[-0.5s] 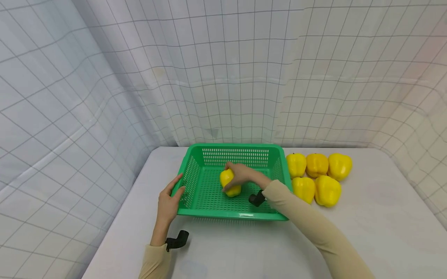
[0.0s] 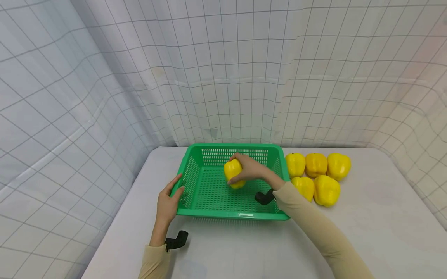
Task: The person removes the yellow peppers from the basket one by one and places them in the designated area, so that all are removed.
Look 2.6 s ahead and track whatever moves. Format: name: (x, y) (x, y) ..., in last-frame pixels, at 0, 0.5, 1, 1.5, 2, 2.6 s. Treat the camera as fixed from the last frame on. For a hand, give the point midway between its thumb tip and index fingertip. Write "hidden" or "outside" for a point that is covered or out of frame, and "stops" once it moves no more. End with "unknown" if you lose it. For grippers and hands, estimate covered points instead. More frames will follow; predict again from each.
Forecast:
yellow bell pepper: (235, 174) (248, 162) (279, 155) (313, 157) (341, 166) hidden
right hand: (222, 172) (237, 158) (271, 149) (304, 151) (332, 159) unknown

